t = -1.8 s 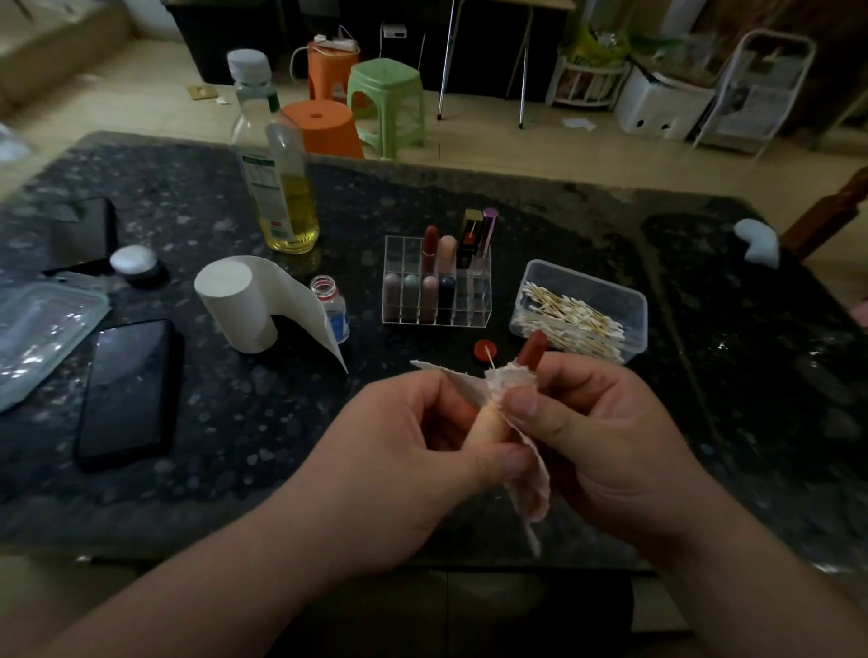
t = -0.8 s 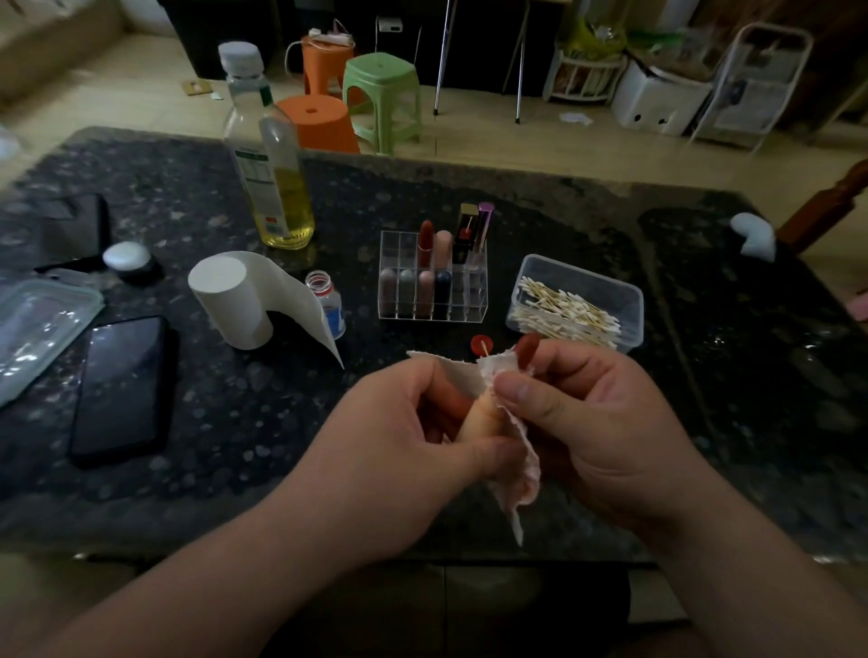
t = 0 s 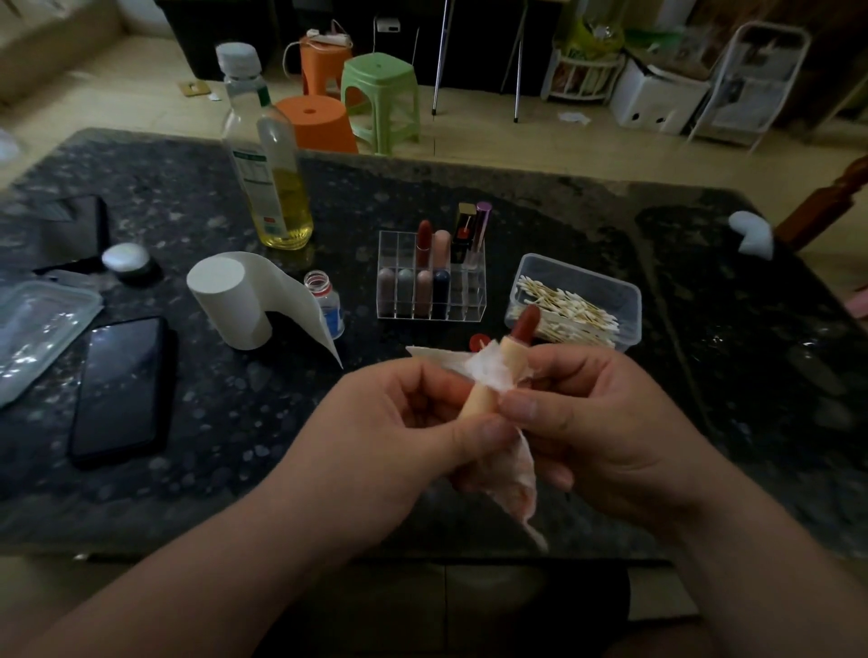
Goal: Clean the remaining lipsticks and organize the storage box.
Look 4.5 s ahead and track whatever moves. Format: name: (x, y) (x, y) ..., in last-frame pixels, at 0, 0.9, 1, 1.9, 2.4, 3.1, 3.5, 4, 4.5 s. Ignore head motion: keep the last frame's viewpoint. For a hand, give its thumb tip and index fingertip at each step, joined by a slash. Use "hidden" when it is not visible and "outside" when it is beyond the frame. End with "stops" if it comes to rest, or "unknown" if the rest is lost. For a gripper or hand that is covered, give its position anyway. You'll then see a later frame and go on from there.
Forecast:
peach lipstick tube: (488, 388) (492, 365) (493, 368) (500, 399) (504, 390) (512, 394) (510, 402) (495, 374) (411, 292)
stained white tissue: (507, 454) (514, 408) (515, 412) (514, 461) (508, 440) (503, 431) (504, 432) (503, 391) (501, 416)
left hand: (508, 443)/(496, 423) (489, 407)/(509, 407) (498, 407)/(514, 422) (511, 464)/(491, 421) (518, 451)/(512, 428) (484, 420)/(508, 420) (486, 400)/(505, 424) (489, 420)/(485, 375) (400, 337)/(419, 317)
right hand: (509, 412)/(486, 399) (524, 380)/(520, 383) (529, 390)/(513, 384) (509, 416)/(497, 388) (515, 409)/(510, 376) (524, 397)/(524, 376) (516, 404)/(521, 383) (496, 411)/(498, 366) (534, 378)/(475, 342)

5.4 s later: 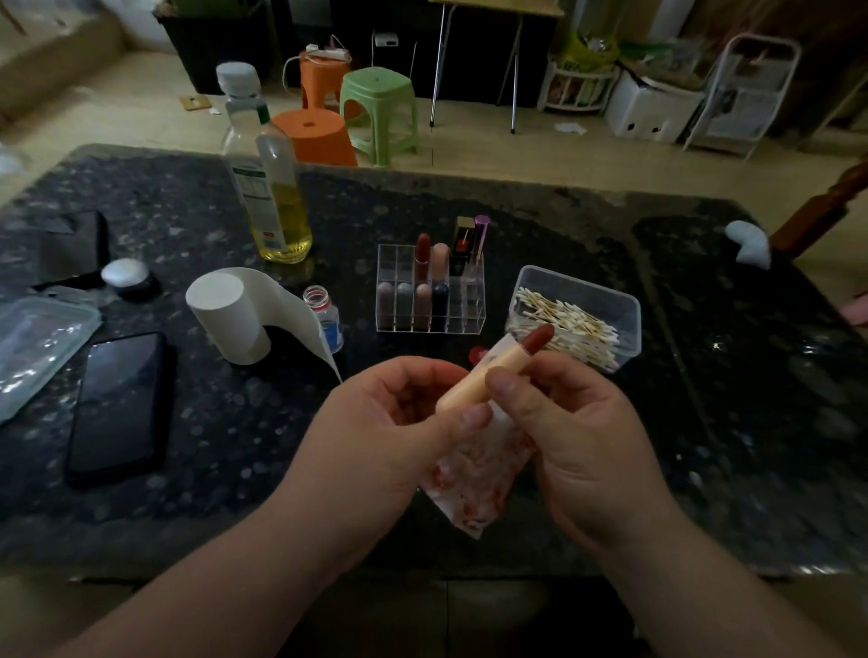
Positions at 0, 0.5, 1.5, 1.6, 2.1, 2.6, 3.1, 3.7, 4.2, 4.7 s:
peach lipstick tube: (484, 379) (494, 380) (487, 405) (486, 410) (451, 386) (462, 392) (377, 327) (294, 380) (326, 373) (385, 385)
peach lipstick cap: hidden hidden hidden hidden hidden (355, 420) (355, 420) (345, 423) (374, 328) (410, 354)
stained white tissue: (477, 464) (471, 488) (461, 505) (453, 511) (457, 474) (466, 469) (441, 466) stops
left hand: (484, 426)/(482, 387) (489, 405)/(510, 423) (481, 441)/(484, 417) (480, 455)/(483, 423) (453, 404)/(451, 382) (466, 402)/(462, 386) (380, 340)/(389, 337) (296, 395)/(298, 392) (324, 394)/(328, 387) (388, 402)/(394, 397)
right hand: (502, 395)/(486, 363) (488, 369)/(469, 360) (504, 415)/(506, 389) (506, 415)/(506, 393) (501, 363)/(508, 366) (469, 435)/(475, 407) (457, 424)/(463, 418) (334, 431)/(326, 412) (392, 317)/(382, 312) (426, 342)/(421, 338)

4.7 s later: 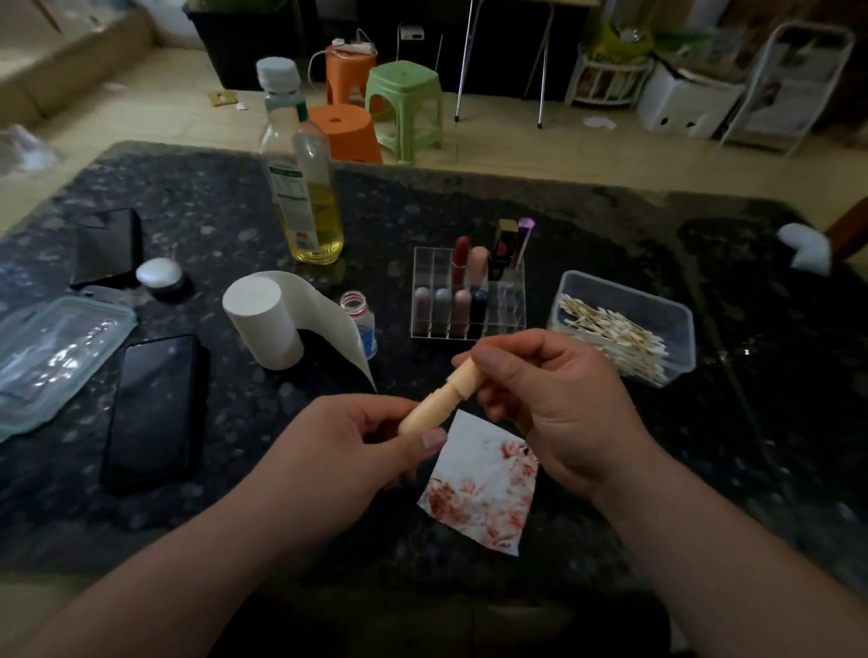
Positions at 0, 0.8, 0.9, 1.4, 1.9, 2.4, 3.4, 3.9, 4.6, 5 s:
peach lipstick tube: (435, 404) (499, 356) (522, 322) (518, 305) hidden hidden (515, 327) stops
peach lipstick cap: (469, 376) (521, 322) (544, 294) (529, 286) hidden hidden (521, 307) stops
dark blue lipstick tube: (476, 322) (476, 322) (476, 322) (476, 322) (476, 322) (468, 347) (444, 429) (420, 394) (405, 413) (401, 417)
dark blue lipstick cap: (480, 300) (480, 300) (480, 300) (480, 300) (480, 300) (483, 294) (477, 399) (535, 330) (465, 389) (468, 401)
left hand: (440, 424)/(445, 418) (509, 393)/(494, 365) (510, 395)/(476, 351) (451, 368)/(456, 376) (429, 370)/(433, 377) (432, 392)/(430, 401) (465, 441)/(462, 408) (437, 422)/(432, 397) (417, 421)/(395, 396) (413, 454)/(372, 384)
right hand: (485, 362)/(475, 355) (512, 327)/(516, 298) (536, 296)/(542, 269) (532, 285)/(532, 265) (483, 302)/(497, 258) (477, 296)/(481, 271) (449, 401)/(462, 401) (528, 324)/(533, 326) (463, 418)/(462, 386) (453, 423)/(464, 396)

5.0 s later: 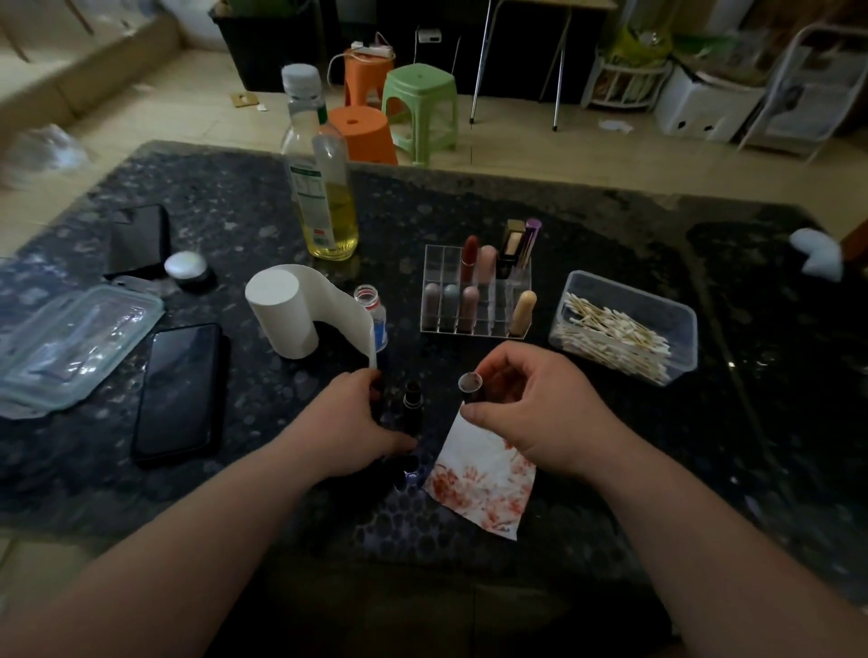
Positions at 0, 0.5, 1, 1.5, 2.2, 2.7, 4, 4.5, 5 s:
stained white tissue: (483, 475) (483, 475) (483, 475) (482, 510) (539, 452) (513, 465) (527, 509) (524, 476) (520, 489)
dark blue lipstick cap: (471, 388) (415, 415) (403, 428) (441, 461) (474, 457) (441, 438) (474, 448) (470, 440) (458, 428)
left hand: (418, 439)/(381, 373) (440, 426)/(444, 398) (433, 446)/(414, 428) (456, 485)/(464, 452) (500, 486)/(505, 454) (477, 460)/(505, 428) (486, 468)/(500, 446) (481, 387)/(488, 518) (473, 449)/(493, 422)
right hand: (455, 408)/(466, 383) (421, 442)/(422, 413) (485, 422)/(492, 384) (437, 465)/(457, 475) (547, 420)/(535, 408) (502, 470)/(495, 452) (507, 487)/(513, 440) (514, 468)/(514, 463) (513, 485)/(507, 437)

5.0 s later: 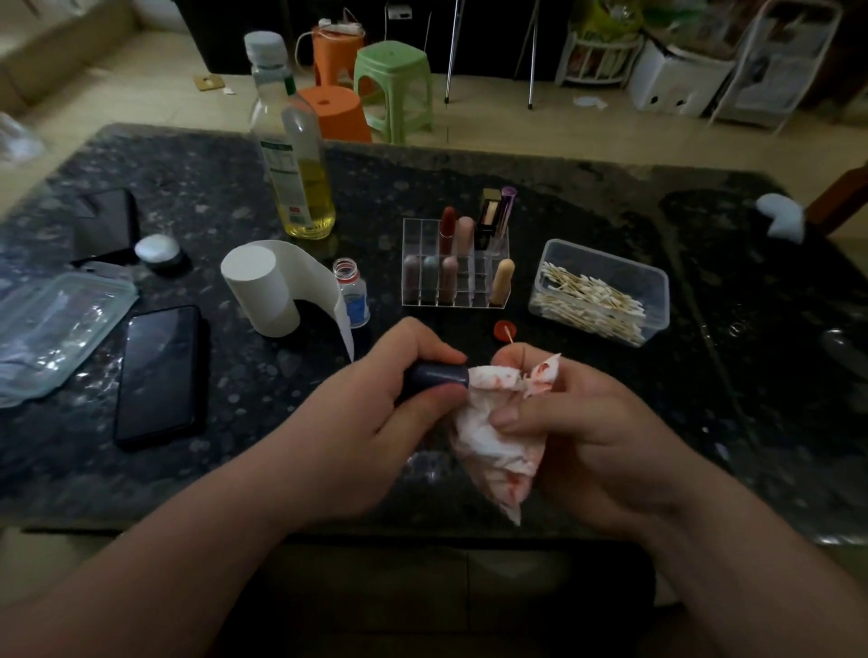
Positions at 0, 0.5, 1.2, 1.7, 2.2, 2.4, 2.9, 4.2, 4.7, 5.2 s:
stained white tissue: (499, 431) (491, 410) (530, 398) (512, 434) (525, 410) (537, 423) (550, 393) (579, 388) (560, 385) (540, 397)
dark blue lipstick cap: (438, 377) (442, 394) (484, 382) (462, 392) (480, 395) (473, 388) (483, 399) (438, 371) (467, 381) (476, 399)
left hand: (453, 396)/(471, 370) (463, 343)/(457, 436) (492, 369)/(479, 393) (485, 404)/(481, 405) (480, 372)/(496, 425) (484, 402)/(499, 397) (491, 374)/(507, 460) (438, 391)/(463, 381) (460, 407)/(488, 395) (471, 405)/(495, 420)
right hand: (492, 426)/(485, 382) (483, 445)/(485, 426) (496, 414)/(521, 401) (503, 410)/(518, 388) (496, 418)/(515, 418) (498, 395)/(516, 384) (503, 401)/(525, 398) (554, 336)/(544, 313) (541, 356)/(538, 338) (484, 436)/(492, 359)

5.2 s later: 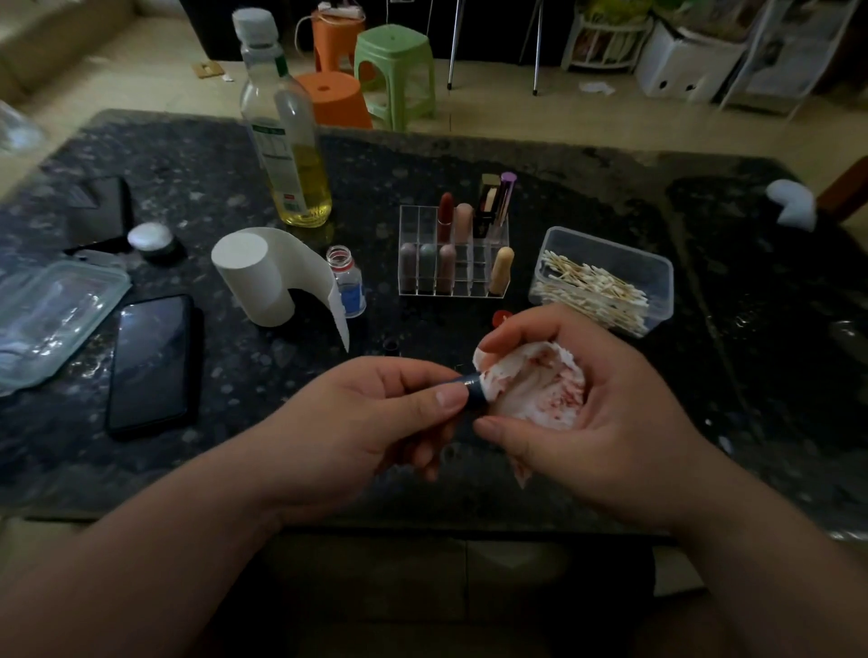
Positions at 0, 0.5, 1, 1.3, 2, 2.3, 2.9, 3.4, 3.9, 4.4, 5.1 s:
stained white tissue: (533, 388) (515, 384) (517, 380) (524, 380) (528, 380) (539, 370) (511, 383) (515, 383) (503, 390) (564, 359) (559, 376)
dark blue lipstick cap: (468, 389) (441, 380) (451, 387) (460, 381) (464, 371) (472, 368) (451, 392) (443, 383) (442, 385) (467, 387) (456, 410)
left hand: (462, 396)/(487, 412) (457, 401)/(480, 377) (460, 409)/(472, 386) (452, 373)/(474, 401) (465, 395)/(484, 371) (461, 370)/(488, 392) (460, 369)/(484, 407) (466, 401)/(475, 368) (452, 403)/(469, 381) (485, 419)/(482, 385) (476, 425)/(469, 404)
right hand: (475, 428)/(483, 348) (471, 400)/(473, 340) (467, 398)/(482, 342) (467, 402)/(490, 341) (493, 390)/(492, 330) (483, 392)/(499, 333) (466, 405)/(479, 334) (474, 392)/(480, 330) (465, 401)/(475, 335) (539, 335)/(515, 302) (540, 337)/(507, 329)

